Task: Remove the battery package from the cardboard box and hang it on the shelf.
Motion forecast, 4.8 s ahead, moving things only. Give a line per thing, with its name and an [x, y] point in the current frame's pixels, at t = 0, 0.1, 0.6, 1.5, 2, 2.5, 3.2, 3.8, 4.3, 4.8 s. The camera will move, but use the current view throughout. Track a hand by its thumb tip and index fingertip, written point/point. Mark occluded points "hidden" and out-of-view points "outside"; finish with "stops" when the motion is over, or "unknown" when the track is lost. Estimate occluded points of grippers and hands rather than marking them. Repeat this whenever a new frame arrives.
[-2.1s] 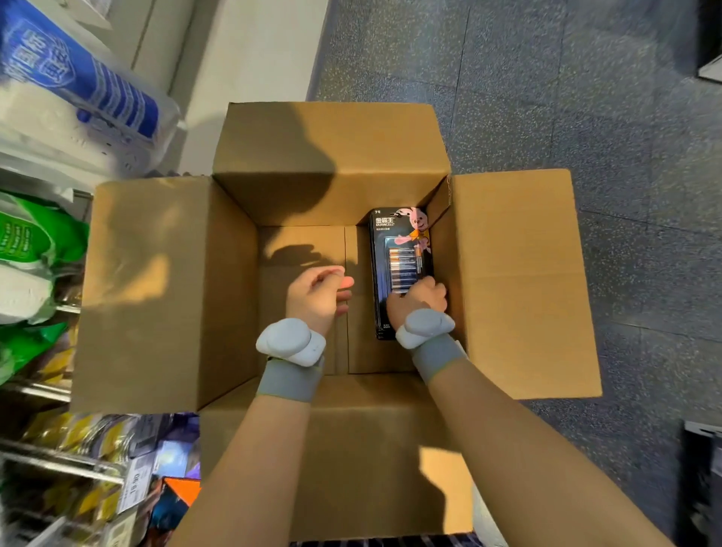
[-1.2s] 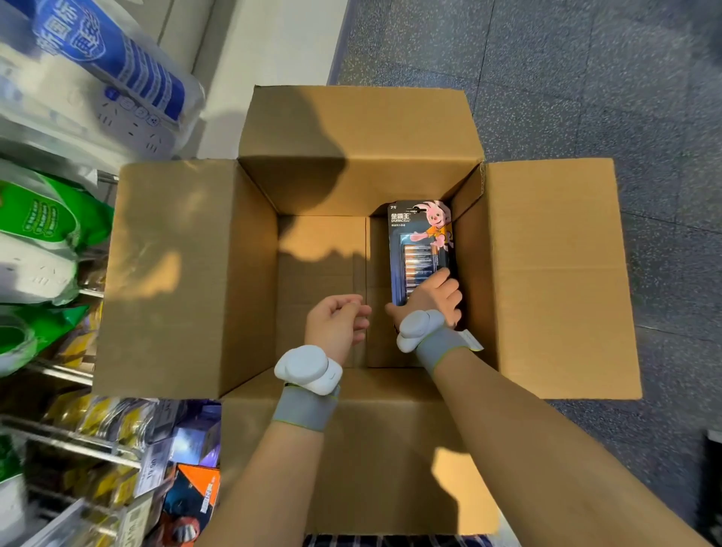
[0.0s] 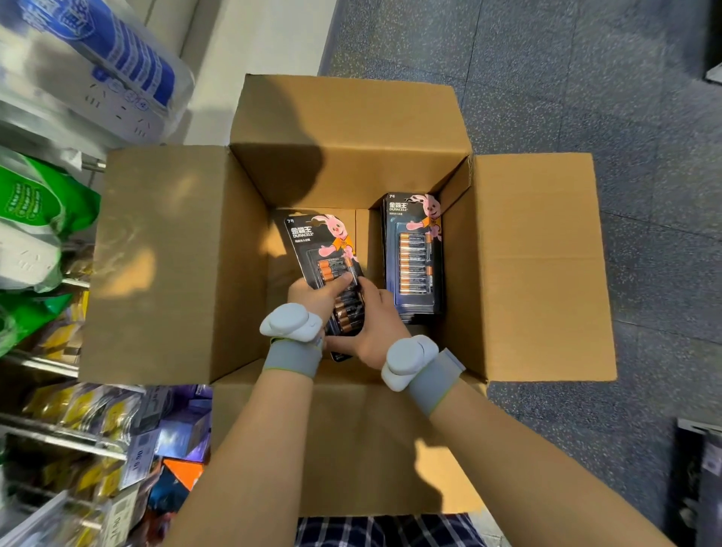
black Duracell battery pack: [327, 283] [325, 283] [310, 287] [317, 285] hidden hidden hidden hidden hidden hidden
black Duracell battery pack: [413, 257] [413, 257] [412, 255] [376, 261] [327, 286] [318, 286] [317, 276] [323, 284] [311, 288] hidden
black Duracell battery pack: hidden hidden hidden [411, 253] [411, 253] [411, 253] [408, 256] [391, 259] [357, 275] [327, 290]
left hand: [350, 274]/[344, 271] [347, 275]/[340, 270] [326, 277]/[320, 273] [322, 264]/[329, 280] [323, 258]/[335, 276] [328, 279]/[321, 277] [329, 273]/[322, 271] [338, 278]/[332, 276] [326, 261]/[333, 264] [294, 253]/[323, 276]
right hand: [320, 341]/[355, 274] [323, 335]/[353, 278] [392, 275]/[441, 261] [360, 289]/[407, 270] [316, 321]/[355, 286] [372, 283]/[401, 271] [378, 274]/[441, 262] [364, 276]/[419, 266] [335, 309]/[386, 264] [331, 299]/[360, 270]

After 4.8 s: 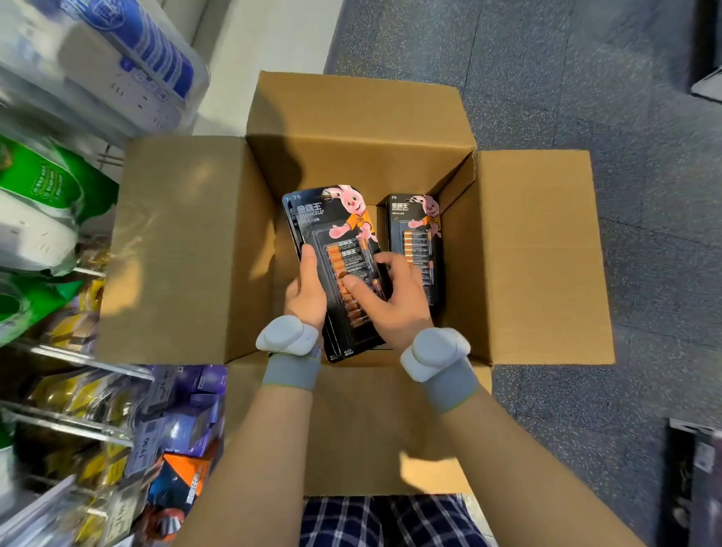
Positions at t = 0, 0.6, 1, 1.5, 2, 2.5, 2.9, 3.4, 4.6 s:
black Duracell battery pack: [344, 271] [344, 280] [347, 299] [298, 381] hidden hidden hidden hidden hidden
left hand: [311, 237]/[336, 263] [286, 251]/[301, 275] [285, 267]/[321, 284] [187, 361]/[245, 341] unknown
right hand: [345, 281]/[371, 256] [343, 263]/[359, 258] [341, 273]/[360, 272] [271, 360]/[321, 335] unknown

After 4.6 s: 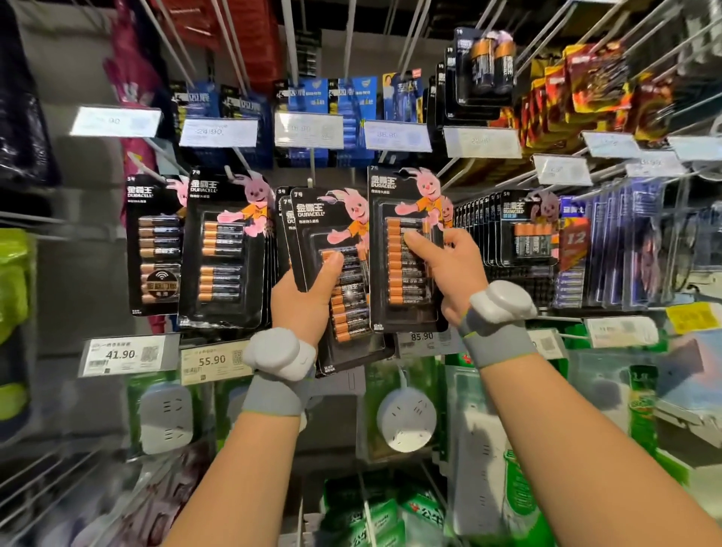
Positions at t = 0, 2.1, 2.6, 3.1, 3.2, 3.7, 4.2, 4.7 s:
black Duracell battery pack: [341, 280] [328, 266] [330, 270] [334, 274] [336, 273] [329, 279] [339, 289] [358, 291]
black Duracell battery pack: [406, 249] hidden hidden [378, 255] [380, 256] [377, 243] [377, 243] hidden
left hand: [340, 253]/[338, 255] [324, 244]/[322, 244] [329, 249]/[328, 250] [331, 251]/[331, 255] [333, 252]/[331, 257] [330, 250]/[329, 258] [335, 260]/[331, 263] [327, 260]/[333, 277]

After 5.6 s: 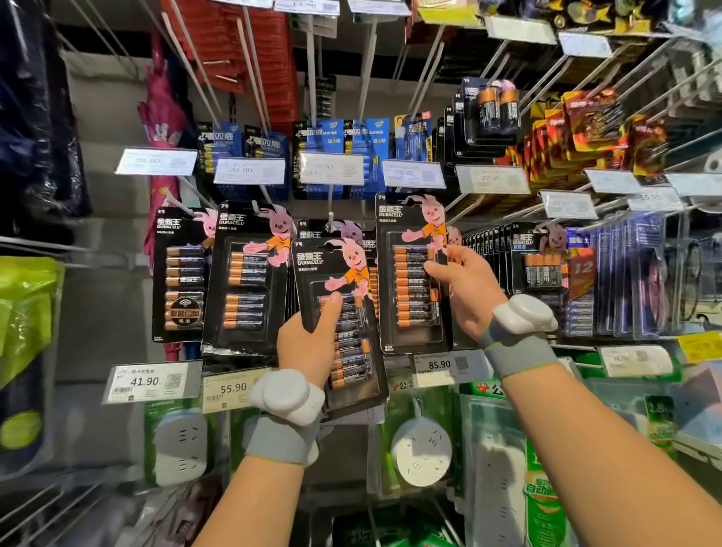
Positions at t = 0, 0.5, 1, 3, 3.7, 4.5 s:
black Duracell battery pack: [338, 325] [334, 319] [340, 308] [349, 297] [359, 302] [402, 291]
black Duracell battery pack: [413, 274] [413, 265] [402, 277] [393, 284] [398, 275] hidden
left hand: [335, 288]/[339, 326] [328, 286]/[331, 319] [337, 278]/[341, 308] [350, 264]/[347, 291] [361, 267]/[362, 293] [377, 284]/[378, 284]
right hand: [426, 269]/[429, 254] [420, 256]/[427, 243] [408, 264]/[422, 251] [400, 281]/[406, 281] [372, 267]/[373, 279] [409, 280]/[404, 275]

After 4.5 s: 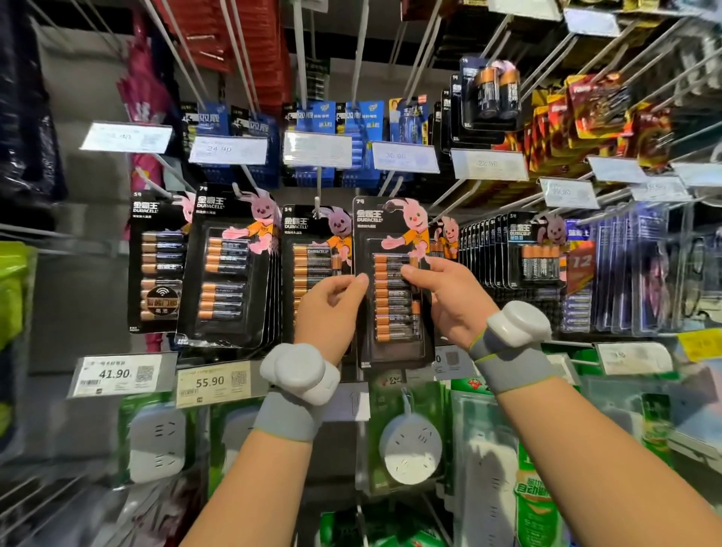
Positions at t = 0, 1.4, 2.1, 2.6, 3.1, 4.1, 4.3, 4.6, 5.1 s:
black Duracell battery pack: [391, 282] [395, 265] [381, 273] [379, 276] [377, 276] [374, 279] [374, 279] hidden hidden
left hand: [365, 274]/[366, 274] [344, 279]/[350, 279] [344, 269]/[351, 270] [343, 264]/[349, 266] [343, 271]/[350, 271] [389, 359]/[396, 360] [440, 385]/[448, 388] [560, 454]/[571, 463] outside
right hand: [399, 270]/[394, 265] [395, 247]/[409, 243] [375, 258]/[391, 253] [376, 262]/[393, 265] [385, 278]/[393, 281] [466, 332]/[466, 342] [517, 366]/[518, 377] [634, 467]/[642, 484] outside

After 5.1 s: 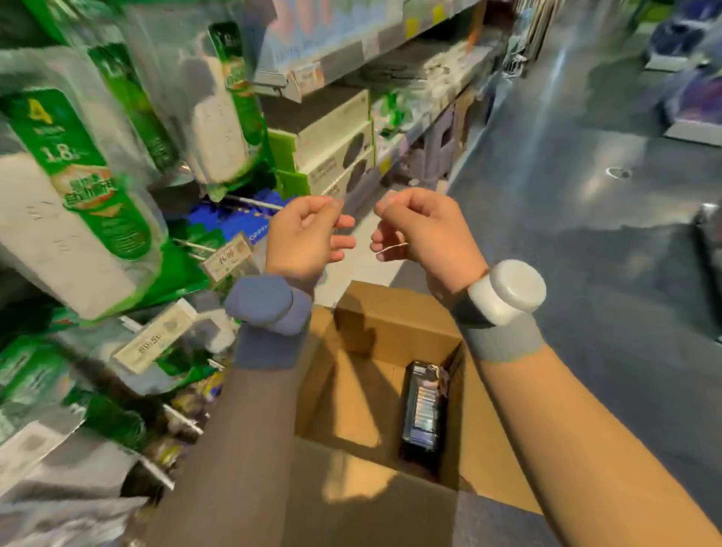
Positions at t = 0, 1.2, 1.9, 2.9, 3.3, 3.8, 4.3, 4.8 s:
black Duracell battery pack: [425, 408] [425, 408] [426, 402] [423, 403] [387, 388] [368, 390] stops
left hand: [332, 199]/[336, 203] [390, 330]/[394, 331] [393, 377]/[397, 378] [385, 400]/[388, 403] [388, 377]/[387, 383] [376, 393]/[375, 385] [376, 396]/[375, 388] [379, 398]/[377, 390]
right hand: [375, 206]/[375, 212] [418, 338]/[416, 340] [415, 410]/[443, 407] [398, 421]/[439, 416] [370, 408]/[406, 394] [384, 400]/[397, 400] [407, 417]/[446, 411] [402, 416]/[437, 414]

